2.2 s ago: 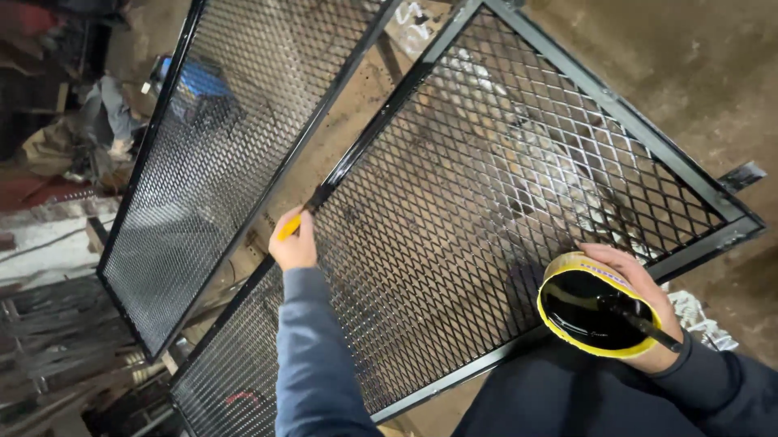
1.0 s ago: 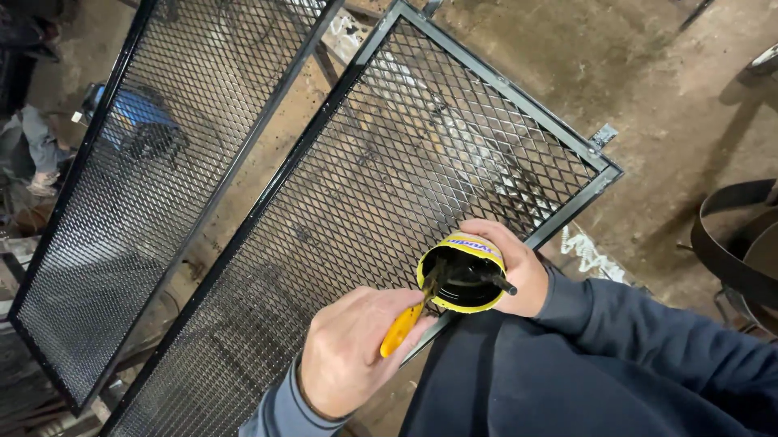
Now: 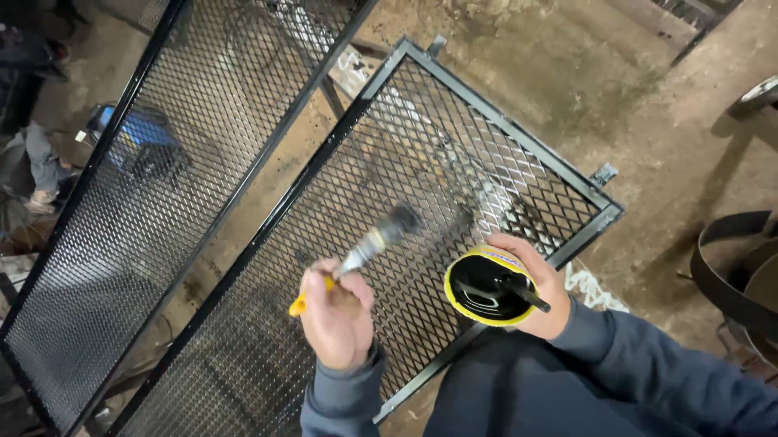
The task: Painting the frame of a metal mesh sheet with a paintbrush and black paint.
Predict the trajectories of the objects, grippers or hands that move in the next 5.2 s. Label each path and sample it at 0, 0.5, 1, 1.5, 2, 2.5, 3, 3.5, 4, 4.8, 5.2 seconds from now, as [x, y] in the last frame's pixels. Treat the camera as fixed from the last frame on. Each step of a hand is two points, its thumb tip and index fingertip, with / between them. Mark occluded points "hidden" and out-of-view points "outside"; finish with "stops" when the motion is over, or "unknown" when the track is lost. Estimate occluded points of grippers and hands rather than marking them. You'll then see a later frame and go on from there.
yellow-handled paintbrush: [355, 260] [352, 118] [370, 91] [369, 98] [356, 116] [364, 83] [361, 96] [318, 153] [340, 77] [324, 157] [337, 121]
yellow can of black paint with stir stick: [490, 286] [531, 334] [541, 340] [546, 338] [558, 340] [562, 333] [562, 328] [559, 330] [559, 330] [559, 330] [567, 328]
left hand: [310, 278]/[329, 266] [356, 117]/[351, 114] [371, 92]/[364, 87] [369, 103]/[358, 99] [358, 117]/[348, 114] [372, 78]/[366, 70] [364, 103]/[350, 105] [328, 149]/[321, 149] [348, 76]/[340, 68] [329, 164]/[319, 168] [342, 113]/[339, 107]
right hand: [482, 314]/[491, 242] [523, 330]/[528, 278] [532, 340]/[539, 290] [539, 338]/[547, 288] [550, 330]/[556, 285] [562, 322]/[562, 281] [549, 323]/[556, 280] [545, 328]/[554, 281] [550, 325]/[556, 279] [565, 310]/[553, 275] [557, 315]/[564, 275]

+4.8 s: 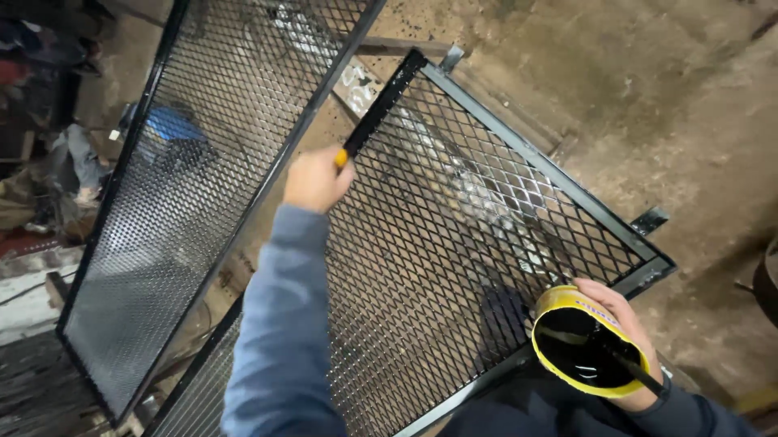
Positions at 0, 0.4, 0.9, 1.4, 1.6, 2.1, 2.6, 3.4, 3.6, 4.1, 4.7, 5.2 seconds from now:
yellow-handled paintbrush: [345, 154] [361, 117] [410, 120] [385, 83] [436, 121] [419, 99] [428, 162] [578, 292] [576, 286] [572, 276] [427, 218] [424, 113]
yellow can of black paint with stir stick: [586, 342] [595, 341] [594, 342] [596, 337] [597, 337] [601, 336] [576, 296] [578, 271] [575, 274] [573, 271] [585, 267] [597, 288]
left hand: [350, 161]/[340, 165] [367, 109]/[363, 104] [417, 120]/[408, 107] [394, 78]/[383, 67] [444, 123]/[437, 110] [427, 100]/[416, 87] [433, 170]/[429, 148] [589, 302]/[586, 280] [585, 295]/[585, 273] [581, 284]/[582, 263] [380, 212]/[406, 215] [432, 115]/[422, 102]
right hand: [594, 322]/[581, 285] [585, 327]/[592, 285] [578, 331]/[586, 284] [578, 333]/[589, 281] [575, 332]/[589, 279] [584, 326]/[593, 281] [558, 312]/[586, 246] [545, 298]/[591, 229] [545, 299]/[588, 229] [545, 295]/[585, 226] [556, 290]/[593, 218] [560, 310]/[593, 237]

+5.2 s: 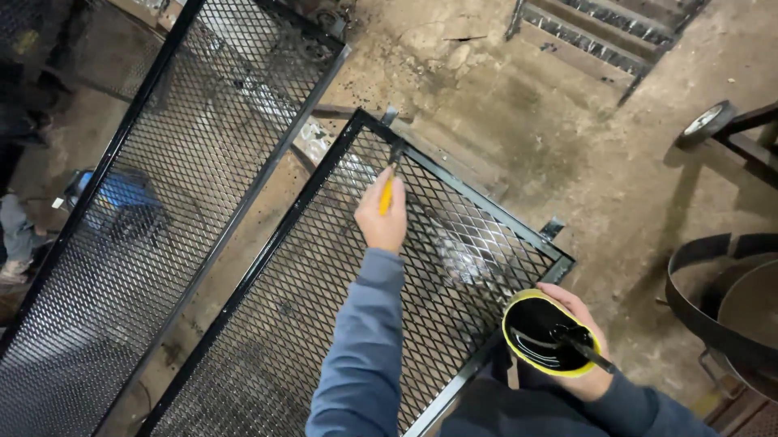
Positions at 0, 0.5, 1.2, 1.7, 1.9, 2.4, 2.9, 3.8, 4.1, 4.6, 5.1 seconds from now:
yellow-handled paintbrush: [390, 180] [379, 169] [428, 217] [423, 211] [442, 234] [397, 193] [384, 180] [335, 160] [385, 185] [447, 299] [525, 335]
yellow can of black paint with stir stick: [551, 333] [556, 348] [554, 346] [551, 345] [552, 344] [548, 345] [550, 346] [551, 348] [551, 341] [545, 319] [532, 319]
left hand: [397, 181]/[388, 170] [377, 162]/[383, 168] [434, 220]/[430, 207] [436, 216]/[425, 202] [447, 239]/[444, 225] [401, 192]/[406, 193] [393, 179]/[384, 167] [339, 155]/[347, 169] [395, 186]/[386, 179] [450, 301]/[447, 283] [533, 344]/[533, 328]
right hand: [522, 356]/[542, 286] [523, 365]/[545, 301] [514, 361]/[536, 308] [515, 359]/[538, 304] [513, 360]/[535, 304] [512, 363]/[533, 305] [514, 361]/[535, 307] [516, 364]/[541, 307] [520, 360]/[545, 304] [520, 343]/[550, 276] [515, 337]/[544, 279]

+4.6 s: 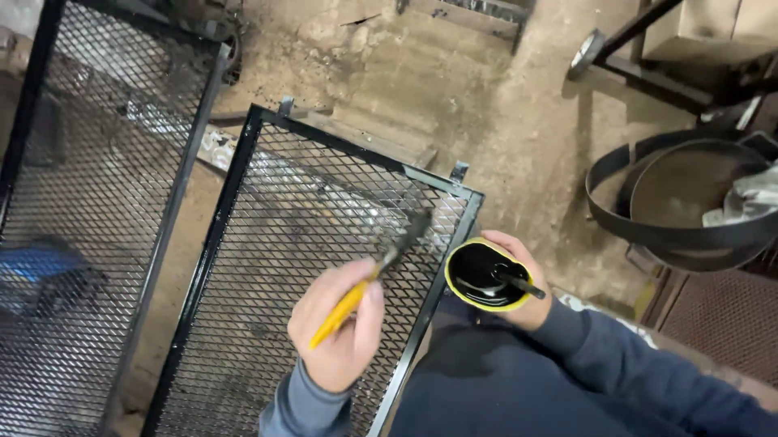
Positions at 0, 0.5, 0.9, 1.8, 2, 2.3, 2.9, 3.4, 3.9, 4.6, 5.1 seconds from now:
yellow-handled paintbrush: [371, 279] [449, 293] [447, 287] [403, 279] [364, 264] [385, 206] [355, 196] [338, 196] [395, 207] [412, 208] [361, 196]
yellow can of black paint with stir stick: [489, 274] [477, 278] [473, 278] [484, 271] [483, 277] [498, 288] [509, 297] stops
left hand: [376, 281]/[366, 264] [460, 299]/[453, 284] [459, 292]/[452, 276] [411, 290]/[393, 274] [325, 255]/[344, 254] [381, 206]/[386, 197] [365, 196]/[357, 187] [347, 196]/[349, 192] [398, 206]/[401, 203] [413, 208]/[414, 205] [366, 192]/[364, 187]
right hand: [473, 303]/[484, 233] [466, 299]/[479, 237] [463, 298]/[476, 237] [470, 295]/[480, 234] [469, 297]/[482, 232] [478, 316]/[490, 247] [480, 325]/[494, 260] [479, 326]/[490, 272] [479, 328]/[491, 270] [482, 323]/[495, 269] [481, 323]/[495, 264]

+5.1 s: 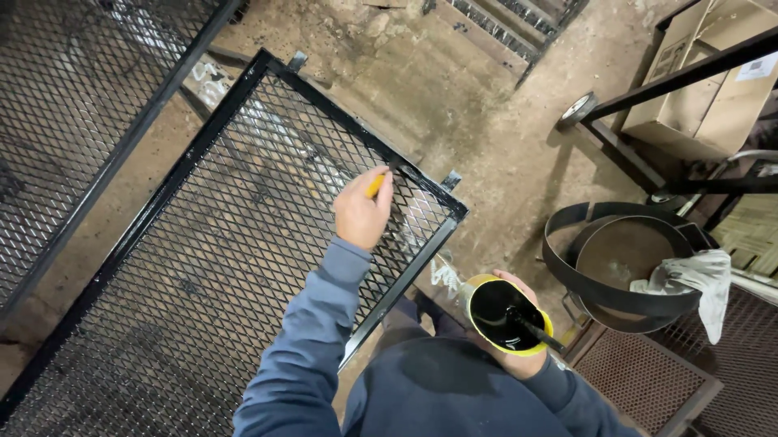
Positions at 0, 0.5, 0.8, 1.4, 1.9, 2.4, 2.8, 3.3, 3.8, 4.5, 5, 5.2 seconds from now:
yellow-handled paintbrush: [384, 177] [429, 215] [424, 207] [384, 197] [352, 177] [384, 187] [407, 214] [396, 206] [454, 342] [481, 309] [474, 306] [398, 281]
yellow can of black paint with stir stick: [506, 316] [508, 313] [505, 312] [504, 310] [504, 309] [510, 308] [514, 306] [510, 305] [479, 287] [478, 288] [478, 286] [489, 284]
left hand: [391, 176]/[388, 169] [431, 218]/[434, 212] [426, 211]/[430, 203] [387, 200]/[395, 197] [362, 181]/[351, 164] [396, 194]/[387, 178] [416, 215]/[406, 198] [404, 213]/[399, 199] [450, 337]/[447, 324] [493, 314]/[490, 303] [478, 314]/[473, 299] [392, 286]/[385, 272]
right hand: [468, 331]/[499, 279] [471, 332]/[499, 278] [470, 330]/[498, 276] [469, 335]/[489, 277] [470, 335]/[490, 275] [475, 331]/[493, 273] [481, 330]/[498, 272] [473, 321]/[504, 271] [463, 307]/[493, 253] [468, 306]/[494, 250] [470, 308]/[494, 249] [472, 302]/[500, 247]

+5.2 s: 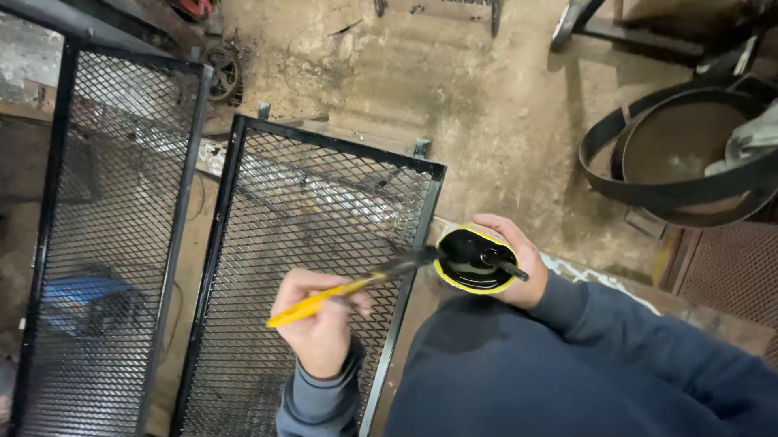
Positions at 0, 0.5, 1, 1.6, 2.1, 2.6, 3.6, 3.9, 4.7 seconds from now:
yellow-handled paintbrush: [359, 285] [357, 259] [386, 252] [372, 288] [367, 299] [368, 309] [402, 242] [384, 245] [364, 285]
yellow can of black paint with stir stick: [477, 259] [517, 262] [516, 270] [512, 272] [505, 276] [500, 279] [509, 270] [511, 266] [509, 260]
left hand: [352, 292]/[346, 281] [354, 257]/[359, 253] [392, 255]/[385, 246] [377, 283]/[372, 279] [369, 289]/[371, 288] [367, 305]/[368, 305] [406, 246]/[398, 250] [390, 252]/[383, 240] [367, 287]/[362, 279]
right hand: [467, 282]/[475, 220] [487, 289]/[501, 230] [482, 295]/[499, 236] [479, 299]/[492, 236] [475, 304]/[482, 239] [471, 310]/[475, 246] [473, 292]/[492, 233] [472, 286]/[498, 226] [474, 285]/[497, 217]

